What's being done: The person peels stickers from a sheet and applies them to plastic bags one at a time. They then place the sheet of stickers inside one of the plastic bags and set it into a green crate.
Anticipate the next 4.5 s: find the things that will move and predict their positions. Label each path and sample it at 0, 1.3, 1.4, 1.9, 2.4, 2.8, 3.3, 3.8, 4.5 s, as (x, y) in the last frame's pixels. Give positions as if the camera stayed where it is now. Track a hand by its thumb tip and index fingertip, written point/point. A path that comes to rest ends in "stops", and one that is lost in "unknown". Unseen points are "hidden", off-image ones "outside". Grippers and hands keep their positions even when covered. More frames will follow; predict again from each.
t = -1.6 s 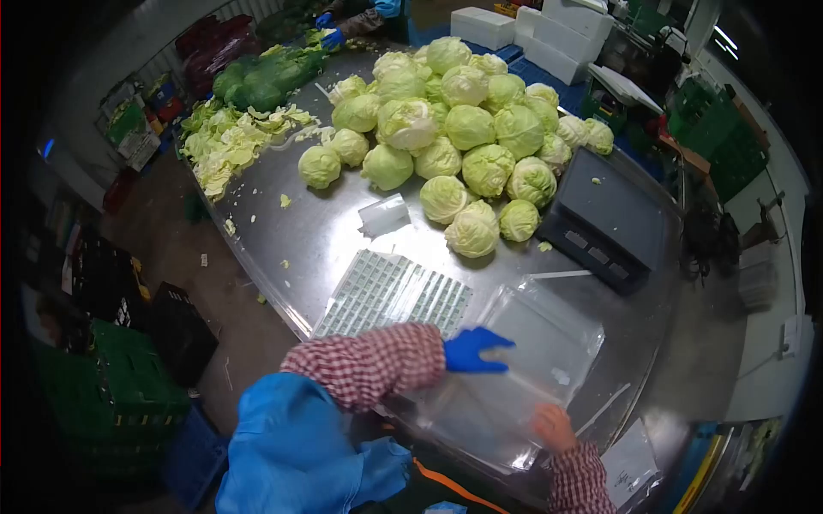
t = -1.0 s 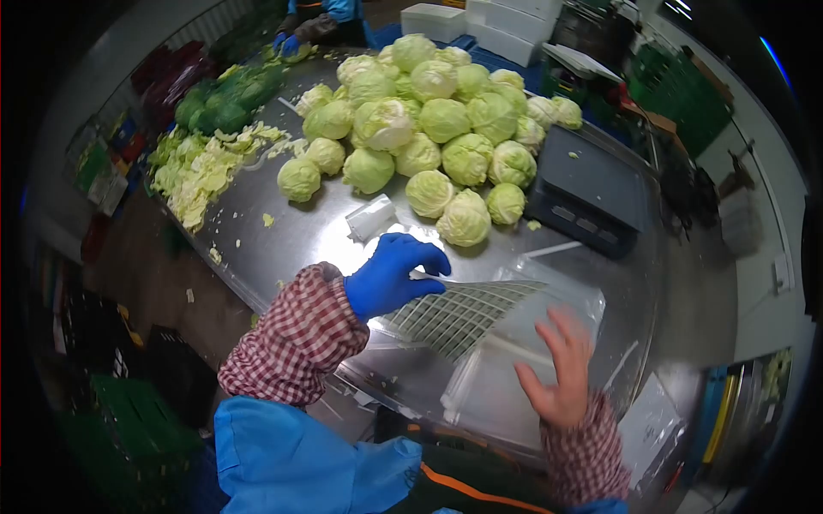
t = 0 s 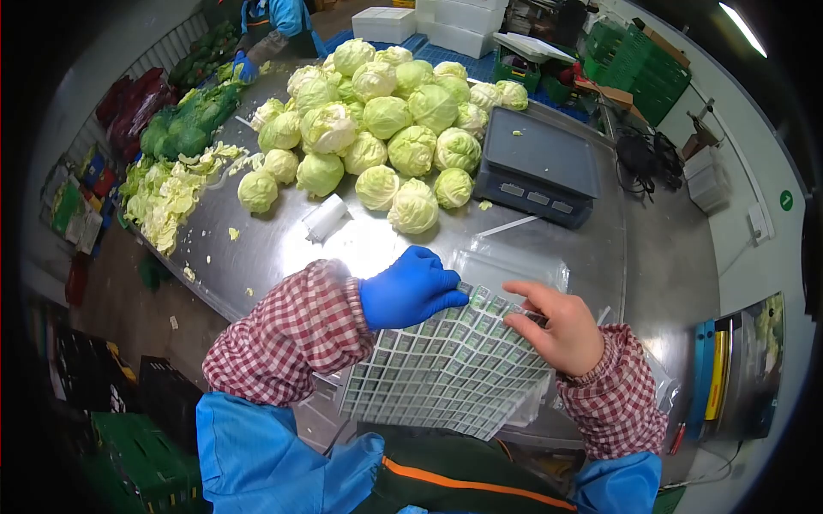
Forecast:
sheet of green stickers: (444, 366) (401, 332) (391, 329) (383, 333) (380, 311) (380, 311) (380, 311) (380, 311) (389, 327)
left hand: (458, 304)/(453, 294) (397, 277)/(403, 273) (398, 277)/(403, 273) (393, 278)/(398, 274) (459, 383)/(466, 370) (473, 339)/(476, 329) (472, 382)/(484, 368) (465, 387)/(474, 373) (397, 280)/(399, 269)
right hand: (515, 321)/(514, 294) (510, 292)/(512, 279) (492, 293)/(505, 257) (453, 305)/(423, 280) (523, 370)/(552, 347) (545, 372)/(563, 366) (536, 370)/(535, 374) (525, 370)/(534, 363) (522, 373)/(526, 370)

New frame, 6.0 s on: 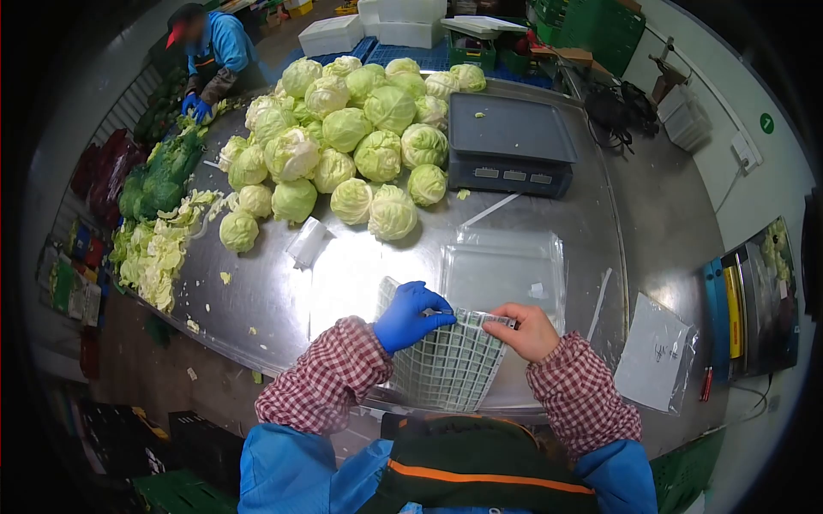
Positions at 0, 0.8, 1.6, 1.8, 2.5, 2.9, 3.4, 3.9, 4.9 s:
sheet of green stickers: (447, 357) (456, 360) (412, 351) (399, 334) (383, 319) (383, 319) (383, 319) (396, 331) (400, 352)
left hand: (447, 319)/(446, 304) (461, 325)/(455, 315) (425, 299)/(435, 292) (410, 275)/(417, 256) (480, 381)/(483, 366) (479, 376)/(482, 364) (475, 375)/(475, 367) (432, 296)/(429, 282) (427, 324)/(425, 317)
right hand: (490, 326)/(489, 321) (475, 317)/(468, 302) (468, 311)/(467, 303) (572, 304)/(578, 298) (545, 355)/(554, 356) (545, 356)/(553, 348) (547, 348)/(546, 338) (571, 361)/(575, 353) (454, 318)/(450, 308)

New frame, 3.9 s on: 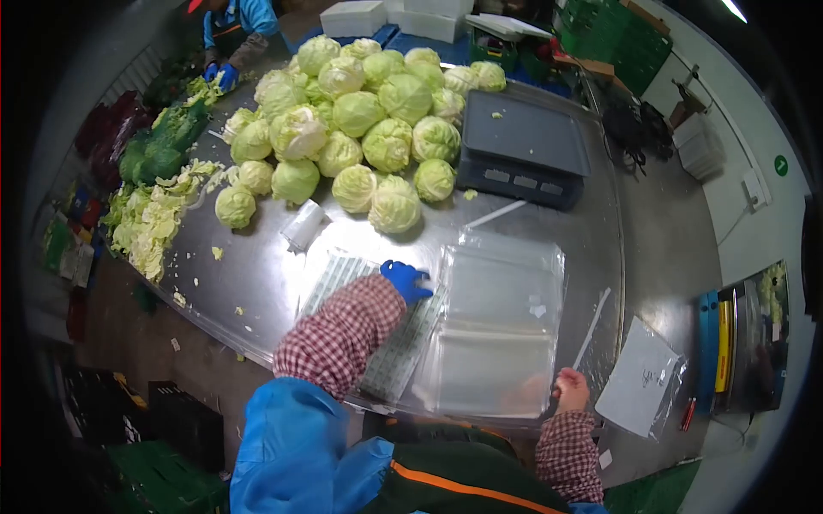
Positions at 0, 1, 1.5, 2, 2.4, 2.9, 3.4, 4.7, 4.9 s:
sheet of green stickers: (386, 328) (388, 352) (381, 337) (375, 317) (379, 334) (420, 359) (467, 368) (409, 367) (375, 331)
left hand: (427, 296)/(425, 281) (420, 327)/(418, 320) (415, 300)/(422, 281) (472, 383)/(475, 376) (392, 291)/(398, 275) (404, 330)/(425, 286) (434, 338)/(458, 303) (418, 320)/(427, 295) (395, 278)/(404, 258)
right hand: (559, 378)/(564, 370) (449, 325)/(446, 315) (481, 321)/(481, 315) (571, 374)/(583, 370) (528, 373)/(530, 372) (480, 323)/(483, 287) (542, 333)/(539, 327) (455, 330)/(470, 323) (568, 318)/(565, 326)

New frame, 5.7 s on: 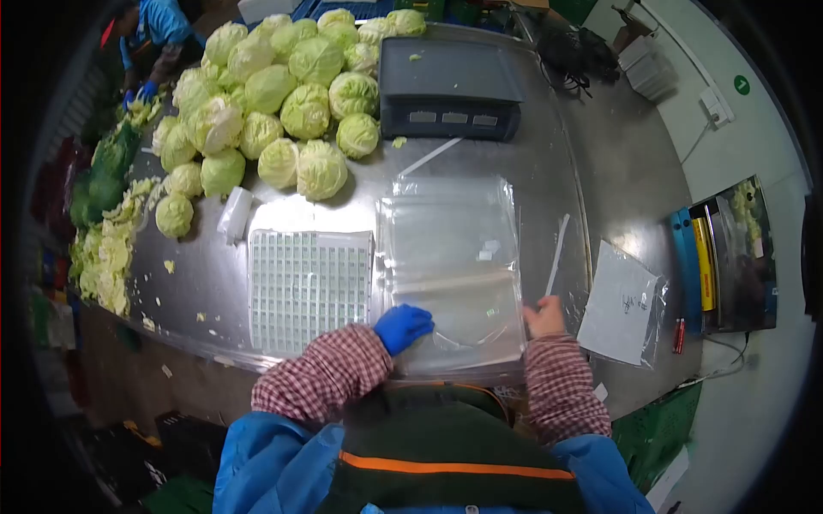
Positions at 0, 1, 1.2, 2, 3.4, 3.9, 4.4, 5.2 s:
sheet of green stickers: (311, 292) (311, 292) (311, 292) (310, 302) (348, 337) (319, 296) (311, 286) (311, 286)
stack of clear plastic bags: (450, 276) (442, 276) (444, 277) (403, 274) (403, 274) (403, 274) (453, 273) (447, 276)
left hand: (429, 334)/(429, 324) (419, 309)/(420, 306) (422, 324)/(422, 312) (277, 254)/(285, 245) (336, 291)/(340, 257) (316, 255)/(315, 241) (406, 283)/(405, 272) (416, 308)/(420, 306)
right hand: (528, 310)/(541, 305) (545, 300)/(552, 289) (498, 313)/(501, 296) (449, 307)/(448, 291) (340, 281)/(362, 261) (523, 284)/(522, 295) (548, 304)/(542, 311) (550, 305)/(559, 299)

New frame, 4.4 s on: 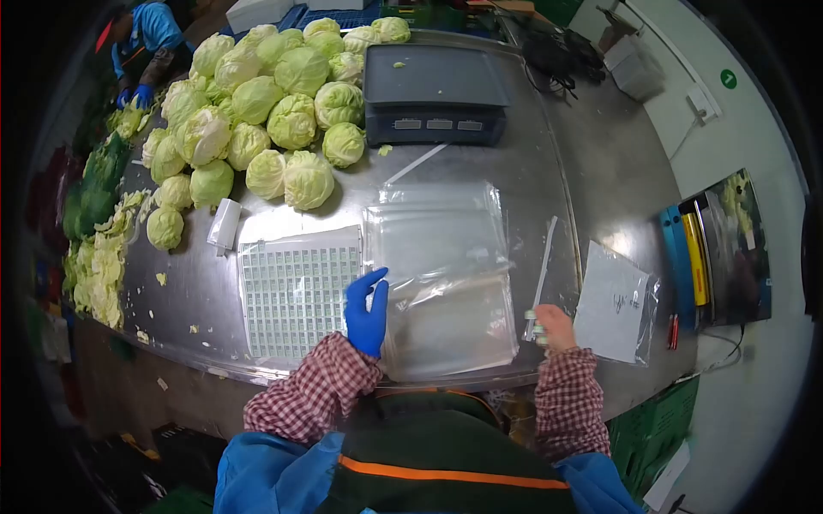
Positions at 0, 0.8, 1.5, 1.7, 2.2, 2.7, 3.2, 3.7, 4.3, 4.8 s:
sheet of green stickers: (301, 296) (301, 296) (301, 296) (301, 296) (312, 297) (249, 348) (282, 346) (301, 320) (288, 300) (288, 300)
stack of clear plastic bags: (437, 280) (433, 282) (434, 280) (432, 282) (363, 290) (363, 290) (363, 290) (363, 290) (441, 281) (439, 278)
left hand: (393, 291)/(392, 280) (406, 315)/(409, 313) (419, 348)/(423, 332) (418, 344)/(417, 335) (242, 248)/(219, 243) (214, 319)/(205, 287) (239, 309)/(240, 302) (207, 252)/(196, 244) (407, 298)/(411, 299) (409, 305)/(414, 309)
right hand: (538, 306)/(532, 313) (540, 307)/(550, 301) (493, 312)/(497, 296) (515, 306)/(516, 292) (497, 337)/(500, 331) (235, 314)/(218, 290) (252, 308)/(246, 296) (416, 233)/(426, 221) (552, 311)/(552, 311) (546, 298)/(548, 295)

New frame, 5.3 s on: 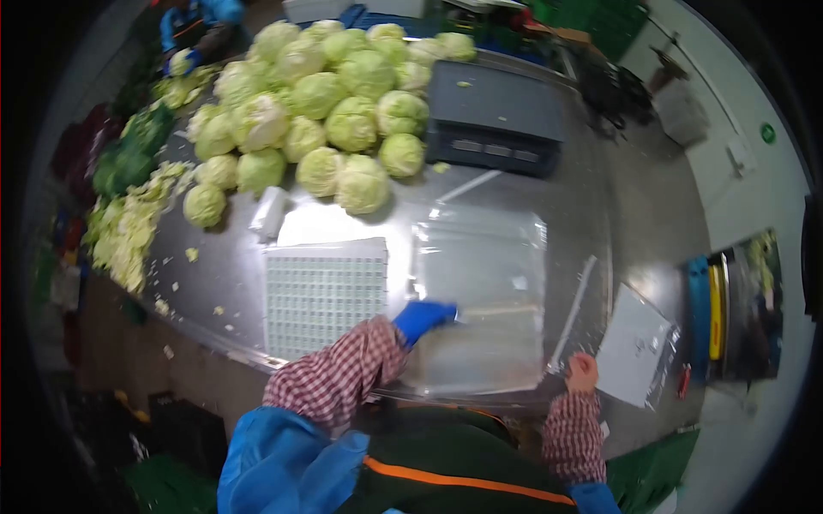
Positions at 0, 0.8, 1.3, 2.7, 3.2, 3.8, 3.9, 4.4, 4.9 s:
sheet of green stickers: (325, 299) (394, 347) (419, 364) (378, 351) (347, 281) stops
left hand: (450, 309)/(451, 309) (385, 312)/(403, 270) (393, 322)/(403, 300) (396, 291)/(390, 293) (454, 374)/(461, 361) (454, 353)/(458, 344) (449, 322)/(450, 310) (440, 318)/(438, 306) (449, 332)/(451, 321)
right hand: (572, 359)/(576, 355) (444, 314)/(441, 289) (508, 313)/(505, 315) (416, 313)/(428, 309) (524, 342)/(536, 343) (565, 344)/(579, 340) (575, 342)/(581, 338) (567, 331)/(572, 327) (549, 335)/(555, 323)

